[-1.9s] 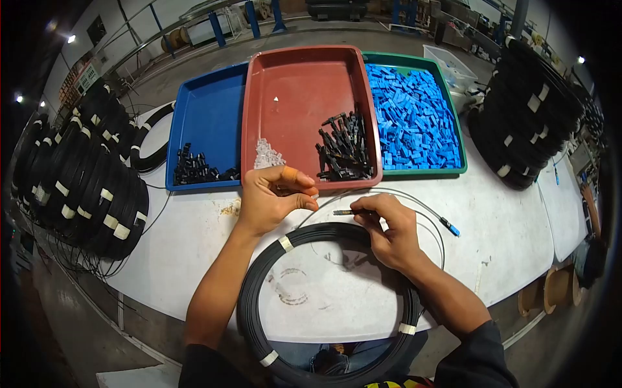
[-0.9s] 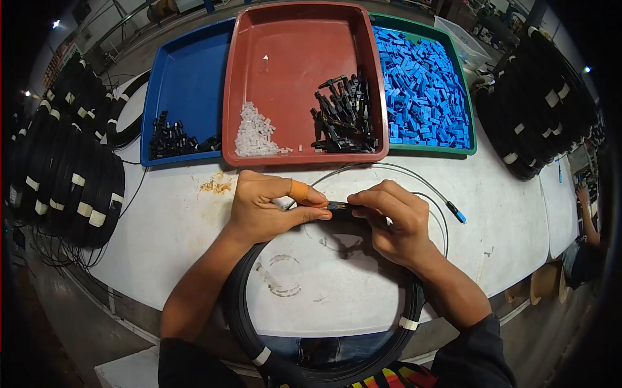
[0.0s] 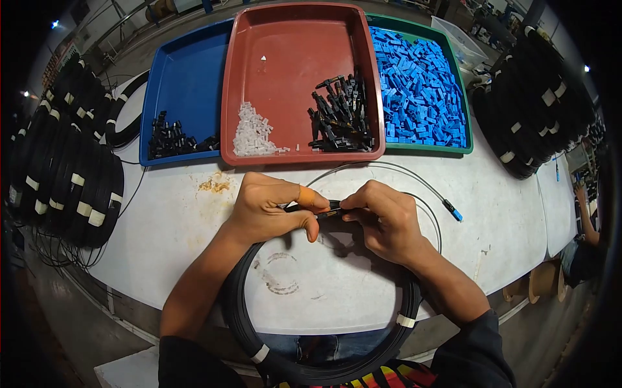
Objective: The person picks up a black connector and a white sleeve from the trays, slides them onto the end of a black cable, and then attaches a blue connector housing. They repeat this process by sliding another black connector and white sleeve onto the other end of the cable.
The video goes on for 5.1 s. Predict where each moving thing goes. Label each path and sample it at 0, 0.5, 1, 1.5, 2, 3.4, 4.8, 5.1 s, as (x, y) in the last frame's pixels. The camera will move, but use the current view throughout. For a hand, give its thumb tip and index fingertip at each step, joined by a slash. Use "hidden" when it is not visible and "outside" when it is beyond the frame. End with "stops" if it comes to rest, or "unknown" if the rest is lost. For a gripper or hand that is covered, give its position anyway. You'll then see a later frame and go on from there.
black connector: (334, 205) (333, 205) (326, 240) (328, 238) (328, 233) (321, 212) (318, 215) (331, 205)
coiled black cable: (323, 296) (328, 303) (357, 288) (361, 262) (361, 261) (316, 299) stops
left hand: (324, 227)/(322, 203) (325, 236)/(320, 202) (281, 178)/(293, 159) (429, 116)/(441, 118) (436, 111)/(443, 113) (304, 219)/(304, 204) (304, 220)/(288, 203) (307, 222)/(291, 203)
right hand: (356, 214)/(349, 206) (345, 219)/(346, 205) (342, 242)/(344, 230) (339, 241)/(341, 229) (342, 235)/(343, 225) (350, 232)/(324, 213) (353, 233)/(323, 216) (348, 216)/(341, 199)

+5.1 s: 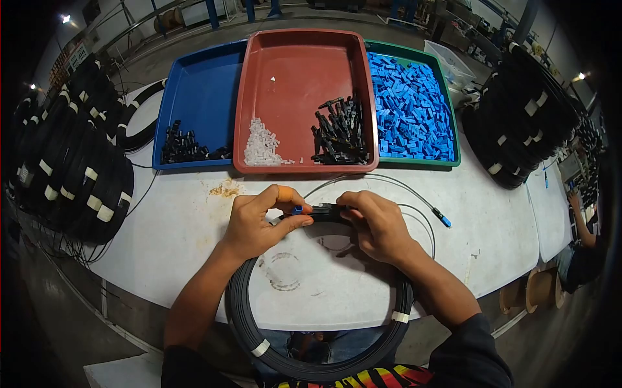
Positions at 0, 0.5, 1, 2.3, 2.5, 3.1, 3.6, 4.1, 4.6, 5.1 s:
black connector: (330, 208) (328, 209) (327, 219) (327, 218) (326, 224) (325, 229) (325, 231) (325, 226) stops
blue connector housing: (298, 209) (296, 215) (303, 222) (307, 221) (307, 228) (304, 231) (306, 235) (307, 230) (307, 227) hidden
left hand: (310, 221)/(297, 204) (302, 221)/(298, 211) (309, 230)/(303, 217) (305, 225)/(306, 208) (303, 232)/(305, 213) (306, 236)/(308, 190) (310, 242)/(312, 204) (305, 233)/(305, 178) (311, 230)/(322, 213) (312, 233)/(311, 228)
right hand: (346, 218)/(339, 201) (347, 214)/(343, 203) (345, 228)/(332, 210) (339, 224)/(345, 212) (343, 230)/(343, 220) (345, 239)/(342, 229) (343, 236)/(336, 227) (341, 233)/(343, 225) (338, 231)/(339, 223) (346, 226)/(339, 220)

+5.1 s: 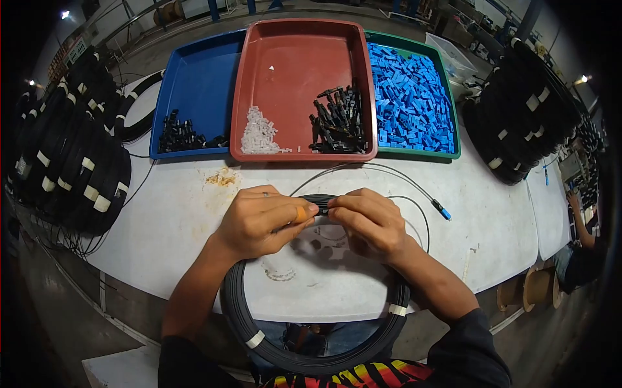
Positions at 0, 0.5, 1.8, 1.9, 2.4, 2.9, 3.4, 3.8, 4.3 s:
left hand: (308, 221)/(306, 216) (312, 227)/(314, 218) (314, 228)/(308, 227) (314, 228)/(311, 229) (315, 227)/(315, 224) (313, 229)/(312, 227) (311, 226)/(312, 223) (314, 230)/(314, 229) (314, 230)/(309, 225)
right hand: (343, 214)/(335, 208) (339, 223)/(334, 215) (338, 229)/(333, 213) (337, 231)/(331, 216) (335, 223)/(330, 212) (336, 230)/(326, 215) (330, 228)/(327, 215) (330, 232)/(326, 217) (340, 226)/(334, 218)

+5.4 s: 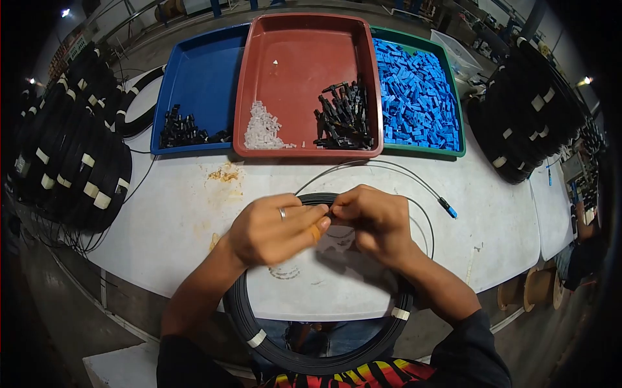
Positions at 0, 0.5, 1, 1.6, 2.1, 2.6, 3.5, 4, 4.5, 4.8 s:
right hand: (344, 218)/(339, 213) (348, 212)/(342, 212) (346, 221)/(342, 215) (346, 225)/(340, 216) (348, 228)/(340, 216) (351, 222)/(346, 217) (343, 217)/(341, 209) (344, 219)/(341, 212) (343, 233)/(341, 220) (351, 223)/(343, 219)

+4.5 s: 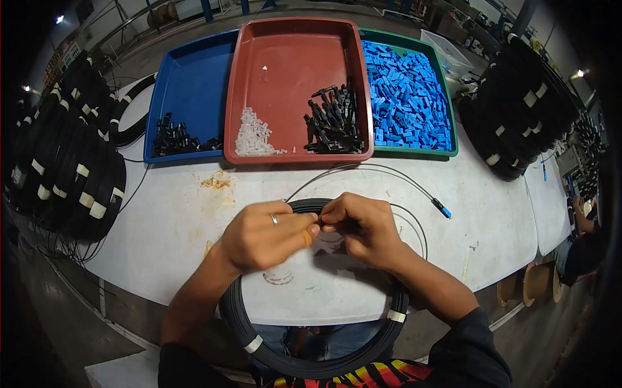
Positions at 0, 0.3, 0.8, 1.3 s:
left hand: (308, 228)/(301, 234) (313, 230)/(305, 235) (311, 227)/(305, 221) (314, 227)/(309, 222)
right hand: (335, 237)/(332, 225) (342, 228)/(334, 224) (341, 218)/(337, 216) (342, 224)/(334, 221)

